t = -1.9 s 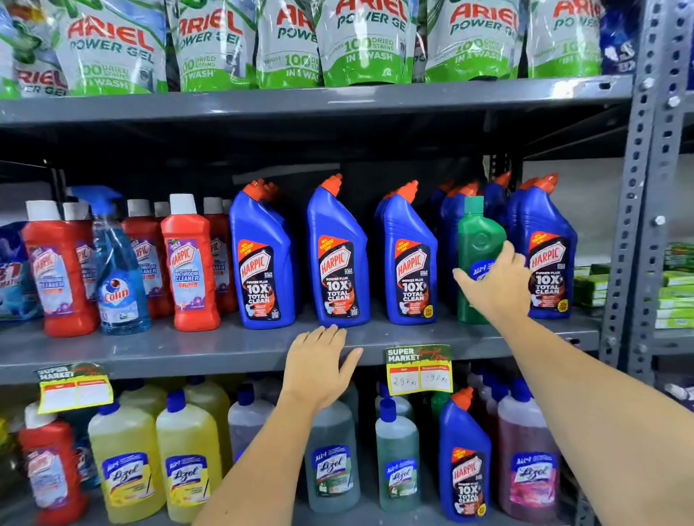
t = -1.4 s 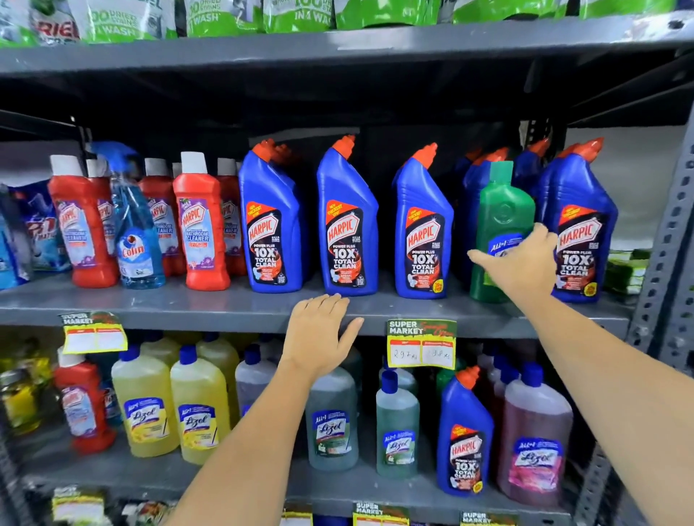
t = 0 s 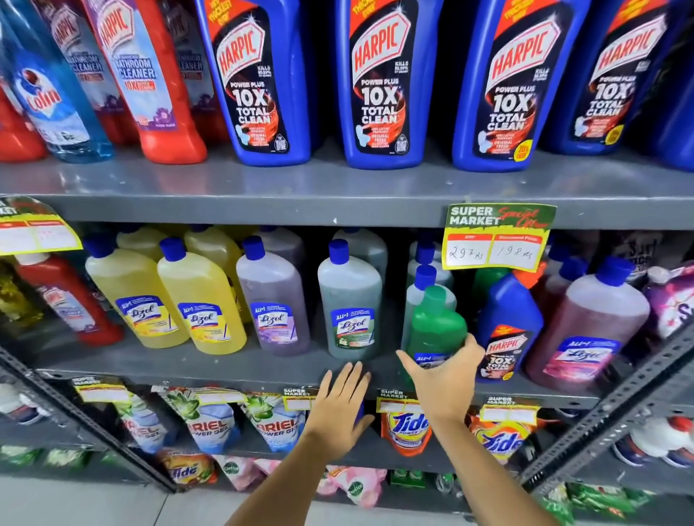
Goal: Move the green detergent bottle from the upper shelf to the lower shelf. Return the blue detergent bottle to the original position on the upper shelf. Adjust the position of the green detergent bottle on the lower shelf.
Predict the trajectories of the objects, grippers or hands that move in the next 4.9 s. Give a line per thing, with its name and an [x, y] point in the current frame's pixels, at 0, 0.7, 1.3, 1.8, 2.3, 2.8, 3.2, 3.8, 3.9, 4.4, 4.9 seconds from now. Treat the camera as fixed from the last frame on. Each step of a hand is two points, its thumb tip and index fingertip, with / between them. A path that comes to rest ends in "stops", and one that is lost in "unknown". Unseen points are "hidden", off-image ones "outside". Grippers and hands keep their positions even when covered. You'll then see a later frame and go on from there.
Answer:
blue Harpic detergent bottle: [507, 323] [507, 323] [540, 347] outside outside [676, 31] [658, 35] [653, 36] [652, 36] [657, 46] [657, 46]
left hand: [370, 416]/[361, 383] [375, 414]/[367, 372] [402, 359]/[398, 334] [455, 204]/[445, 190] [446, 204]/[445, 188] [446, 205]/[445, 188] [445, 204]/[445, 188] [445, 205]/[447, 188] [448, 204]/[449, 188] [427, 219]/[435, 189] [384, 394]/[374, 385]
right hand: [397, 352]/[455, 331] [481, 340]/[542, 330] [490, 365]/[547, 349] outside [666, 43]/outside [572, 166]/[679, 109] [562, 150]/[668, 111] [562, 149]/[679, 104] [561, 150]/[678, 105] [669, 130]/outside [416, 360]/[461, 329]

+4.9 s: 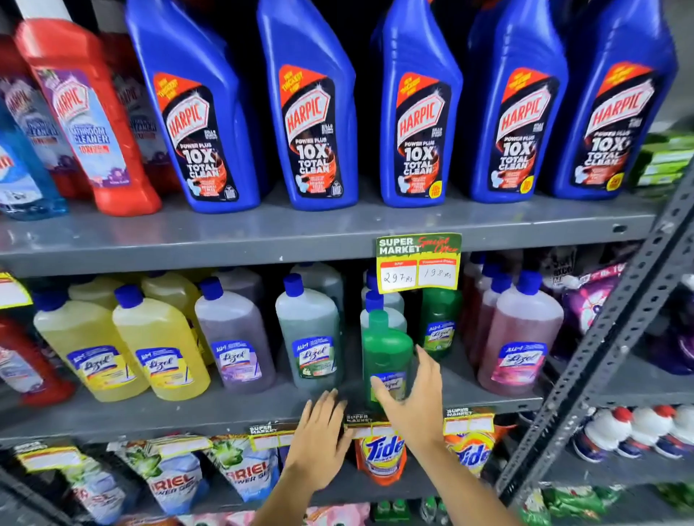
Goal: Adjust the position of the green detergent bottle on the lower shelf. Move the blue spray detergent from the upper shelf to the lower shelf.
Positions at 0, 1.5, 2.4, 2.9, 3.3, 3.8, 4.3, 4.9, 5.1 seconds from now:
green Lizol detergent bottle: [386, 359] [447, 344] [444, 340] [441, 327] [441, 327] hidden hidden hidden hidden
blue Colin spray bottle: [15, 157] [15, 157] [15, 157] [15, 157] [15, 157] [15, 157] outside outside outside
left hand: [349, 419]/[340, 412] [349, 443]/[339, 415] [349, 438]/[335, 415] [254, 300]/[237, 254] outside outside outside stops
right hand: [373, 380]/[412, 347] [417, 375]/[461, 351] [418, 371]/[465, 346] [325, 232]/[351, 168] [65, 200]/[72, 125] outside outside outside outside

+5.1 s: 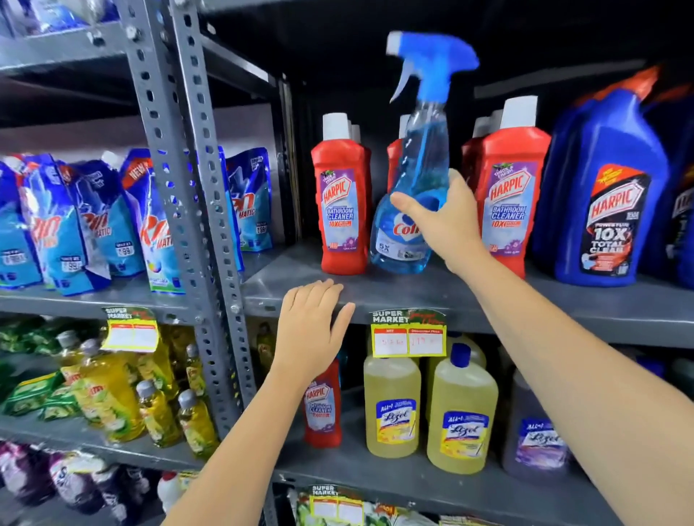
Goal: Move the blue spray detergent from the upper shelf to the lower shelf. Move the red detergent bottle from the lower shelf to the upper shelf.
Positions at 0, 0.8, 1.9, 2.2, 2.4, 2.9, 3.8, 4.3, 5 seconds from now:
blue Colin spray bottle: [418, 165] [338, 406] [384, 411] [370, 411] stops
red Harpic bathroom cleaner bottle: [321, 399] [321, 399] [321, 399] [321, 399] [321, 390] [322, 391] [398, 193] [399, 203] [421, 195]
left hand: [347, 303]/[338, 290] [334, 502]/[327, 489] [335, 511]/[329, 473] [335, 513]/[330, 472] [335, 512]/[329, 472] [332, 511]/[330, 468] [337, 302]/[335, 288] stops
right hand: [391, 196]/[417, 181] [326, 445]/[344, 402] [383, 469]/[399, 430] [366, 425]/[375, 421] [310, 416]/[332, 373] [307, 402]/[327, 383] [379, 207]/[387, 191] [382, 284]/[394, 238] [410, 266]/[420, 231]

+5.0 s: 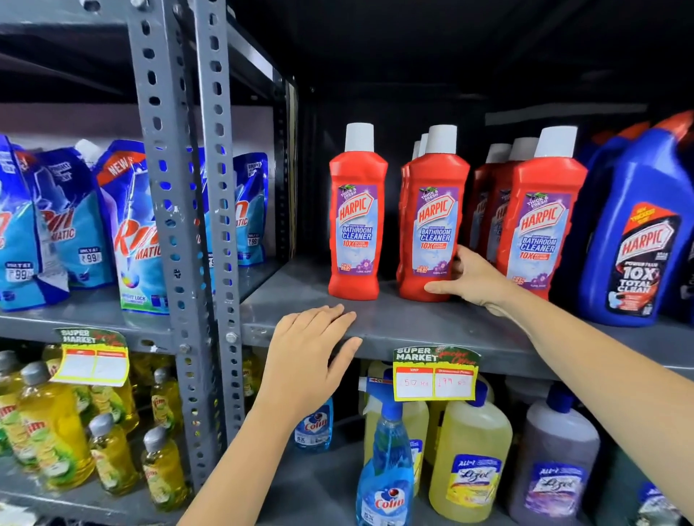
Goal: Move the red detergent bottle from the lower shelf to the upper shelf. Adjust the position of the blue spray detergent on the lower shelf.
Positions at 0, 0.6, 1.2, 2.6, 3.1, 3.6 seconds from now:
blue Colin spray bottle: [387, 462] [387, 462] [387, 462] [332, 435] [308, 428] [309, 428]
left hand: [353, 337]/[349, 317] [354, 335]/[348, 317] [351, 335]/[347, 316] outside outside/[310, 525] outside
right hand: [426, 294]/[434, 256] [422, 288]/[431, 253] [417, 294]/[432, 263] [329, 486]/[349, 465] [303, 475]/[323, 444] [305, 479]/[325, 441]

